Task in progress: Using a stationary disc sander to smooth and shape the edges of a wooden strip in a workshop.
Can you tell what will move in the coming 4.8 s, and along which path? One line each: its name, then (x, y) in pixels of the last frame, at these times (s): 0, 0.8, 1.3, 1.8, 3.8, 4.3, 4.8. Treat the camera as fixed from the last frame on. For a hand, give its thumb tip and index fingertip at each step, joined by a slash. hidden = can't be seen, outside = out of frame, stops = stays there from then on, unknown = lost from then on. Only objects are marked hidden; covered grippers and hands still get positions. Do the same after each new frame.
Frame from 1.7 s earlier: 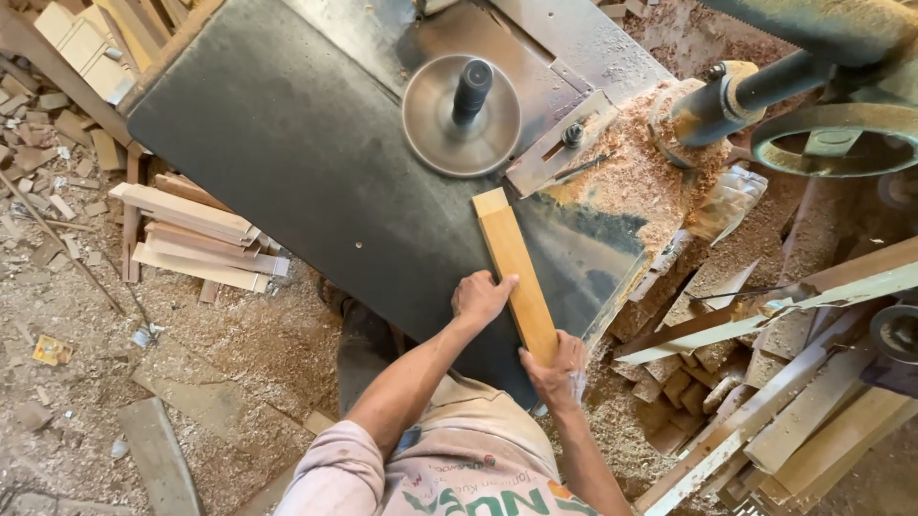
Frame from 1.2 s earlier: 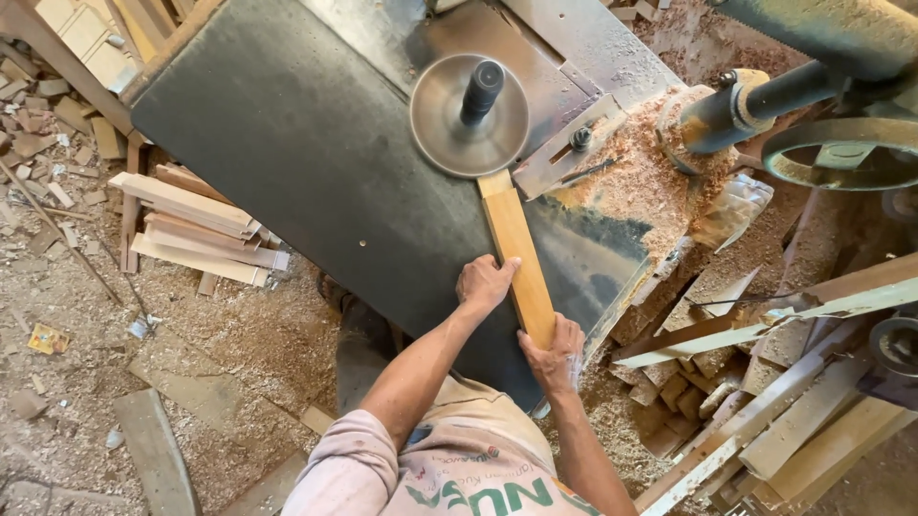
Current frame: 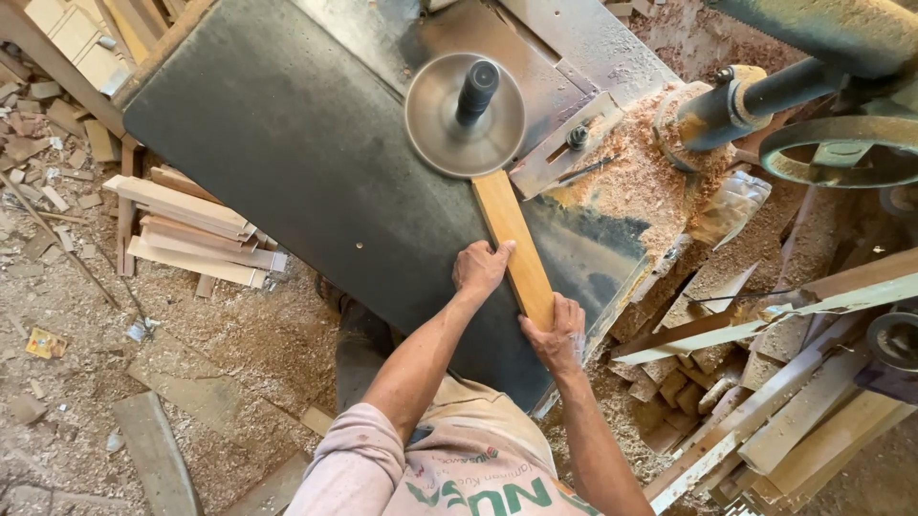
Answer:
yellow wooden strip: (512, 245) (496, 333) (334, 326) (257, 271) (175, 249) stops
brown wooden strip with mortise: hidden hidden hidden (111, 13) (111, 13) (138, 41) (23, 138)
left hand: (510, 242)/(495, 263) (425, 320)/(409, 346) (262, 379)/(277, 391) (228, 406)/(246, 416) unknown
right hand: (519, 319)/(552, 293) (525, 407)/(541, 371) (294, 381)/(316, 367) (177, 288)/(210, 281) (116, 58)/(133, 32) (165, 91)/(182, 98) (28, 188)/(50, 204)

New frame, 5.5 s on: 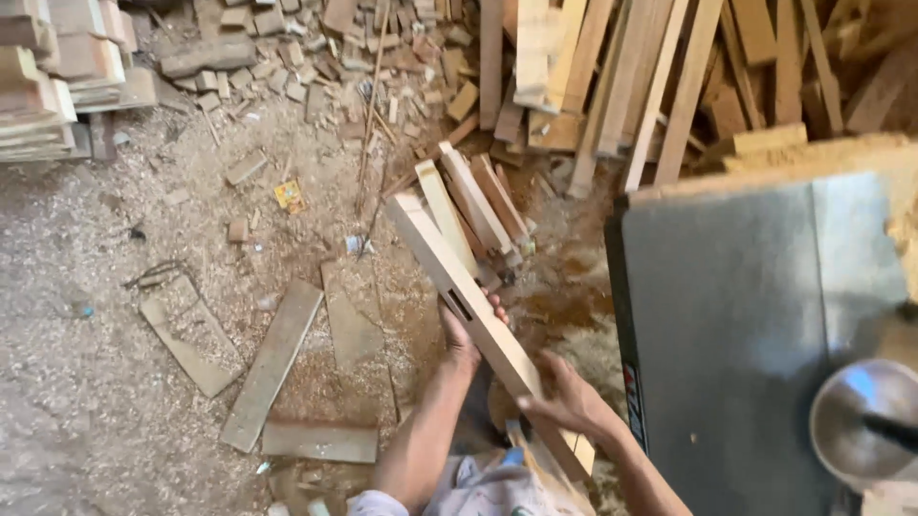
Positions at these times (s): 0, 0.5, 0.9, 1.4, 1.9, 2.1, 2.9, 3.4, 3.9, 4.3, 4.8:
brown wooden strip with mortise: (488, 333) outside outside outside outside outside outside outside outside outside outside
left hand: (442, 287)/(484, 292) outside/(577, 476) outside/(583, 477) (577, 472)/(575, 451) outside outside outside outside outside outside outside
right hand: (520, 406)/(538, 360) outside outside outside outside outside outside outside outside outside outside

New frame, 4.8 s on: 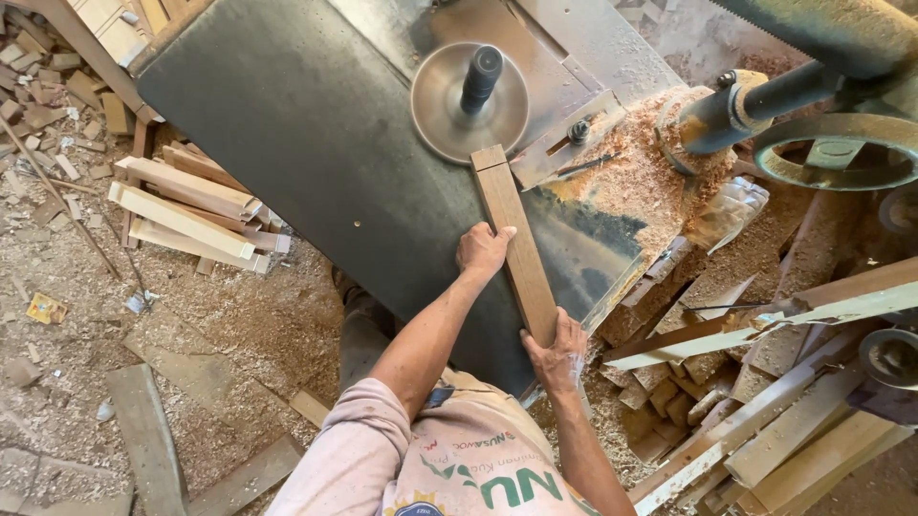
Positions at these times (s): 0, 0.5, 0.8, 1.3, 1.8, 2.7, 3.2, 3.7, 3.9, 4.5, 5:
brown wooden strip with mortise: (518, 247) (515, 247) (518, 257) (537, 316) (538, 297) (520, 264) (517, 259) (515, 252) (514, 249) (532, 305) (746, 398)
left hand: (511, 229)/(495, 243) (508, 227)/(493, 243) (512, 242)/(497, 254) (553, 310)/(519, 306) (536, 295)/(502, 314) (510, 247)/(497, 268) (509, 242)/(496, 265) (505, 236)/(493, 258) (505, 233)/(492, 256) (530, 302)/(513, 297) (659, 405)/(691, 344)
right hand: (521, 335)/(558, 307) (520, 332)/(555, 305) (524, 350)/(558, 324) (539, 408)/(574, 369) (544, 385)/(571, 365) (523, 352)/(559, 329) (521, 347)/(557, 324) (518, 340)/(554, 318) (518, 339)/(553, 317) (541, 392)/(573, 368) (723, 470)/outside

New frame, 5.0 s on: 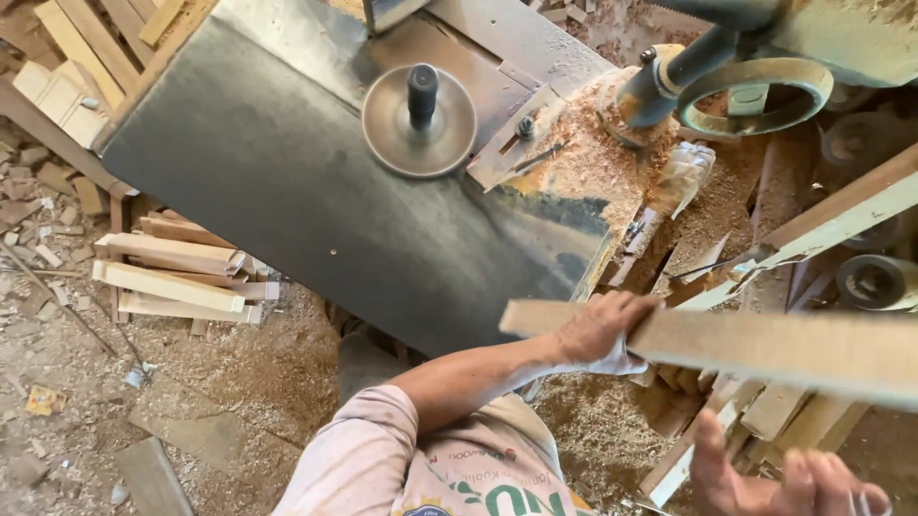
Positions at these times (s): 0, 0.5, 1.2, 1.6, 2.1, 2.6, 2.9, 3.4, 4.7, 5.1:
brown wooden strip with mortise: (717, 341) (510, 291) (498, 274) (496, 268) (491, 262) (486, 254) (485, 251) (485, 250) (509, 309) (498, 284)
left hand: (642, 366)/(658, 302) (537, 338)/(517, 330) (483, 256)/(469, 278) (481, 250)/(470, 272) (478, 244)/(467, 266) (473, 238)/(465, 258) (471, 236)/(464, 254) (471, 235)/(462, 254) (499, 292)/(470, 286) (487, 262)/(471, 284)
right hand: (696, 405)/(769, 441) (536, 392)/(565, 363) (523, 360)/(553, 337) (518, 355)/(549, 332) (514, 349)/(547, 326) (505, 345)/(538, 319) (504, 342)/(535, 317) (501, 341)/(534, 316) (540, 403)/(565, 378) (520, 375)/(550, 349)

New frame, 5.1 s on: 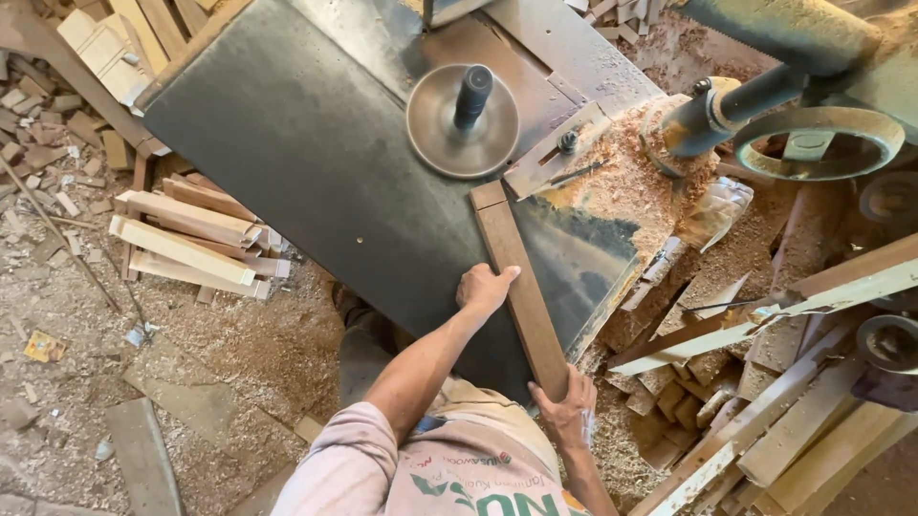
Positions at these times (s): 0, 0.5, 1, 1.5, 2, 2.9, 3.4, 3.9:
brown wooden strip with mortise: (522, 291) (520, 280) (519, 275) (518, 268) (515, 263) (525, 353) (442, 323) (341, 306)
left hand: (516, 268)/(496, 287) (516, 255)/(496, 272) (513, 249)/(495, 266) (510, 242)/(492, 259) (506, 242)/(491, 256) (489, 302)/(470, 300) (279, 299)/(294, 293) (188, 336)/(204, 326)
right hand: (532, 385)/(565, 363) (531, 375)/(563, 354) (527, 367)/(559, 348) (524, 360)/(556, 342) (519, 359)/(554, 338) (553, 452)/(582, 419) (500, 406)/(504, 361) (256, 345)/(282, 352)

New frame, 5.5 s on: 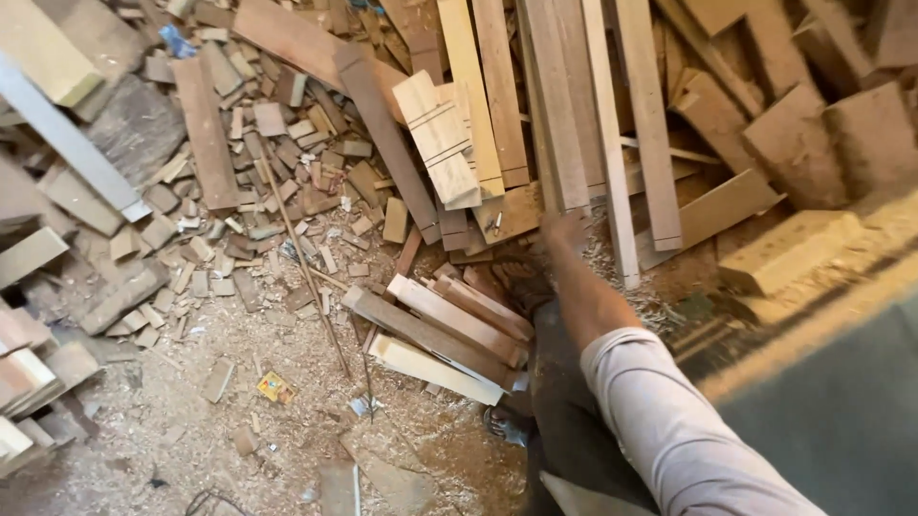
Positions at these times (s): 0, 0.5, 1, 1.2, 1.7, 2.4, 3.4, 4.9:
brown wooden strip with scored ends: (556, 93) (542, 112) (474, 361) (443, 513) outside outside outside outside
right hand: (542, 219)/(575, 217) (527, 221)/(551, 224) outside outside outside outside outside outside

